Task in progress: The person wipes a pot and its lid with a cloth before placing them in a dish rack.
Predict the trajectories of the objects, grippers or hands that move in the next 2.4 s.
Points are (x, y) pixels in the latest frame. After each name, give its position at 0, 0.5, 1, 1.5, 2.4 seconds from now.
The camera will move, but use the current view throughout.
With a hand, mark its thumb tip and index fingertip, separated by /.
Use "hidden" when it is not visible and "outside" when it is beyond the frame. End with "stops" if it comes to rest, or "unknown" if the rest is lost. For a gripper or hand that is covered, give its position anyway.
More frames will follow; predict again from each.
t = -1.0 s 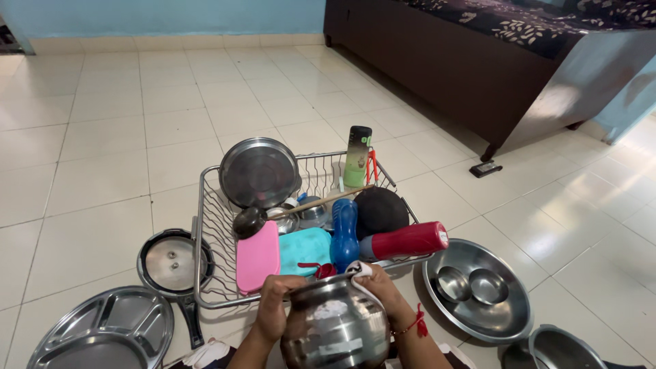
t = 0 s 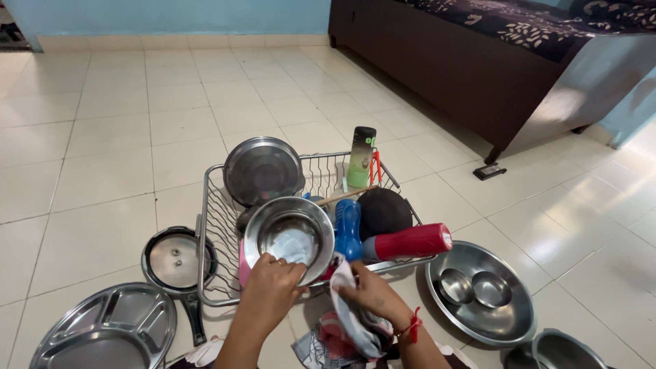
round steel pot with white sticker: (290, 242) (294, 253) (287, 247) (303, 256) (325, 273)
white, grey and red cloth: (346, 320) (329, 332) (321, 322) (336, 304) (336, 332)
left hand: (308, 290)/(301, 277) (315, 288)/(296, 264) (294, 256)/(284, 249) (259, 252)/(282, 248) (292, 260)/(305, 274)
right hand: (343, 281)/(349, 266) (317, 364)/(322, 339) (340, 296)/(337, 296) (359, 257)/(347, 240) (367, 247)/(349, 233)

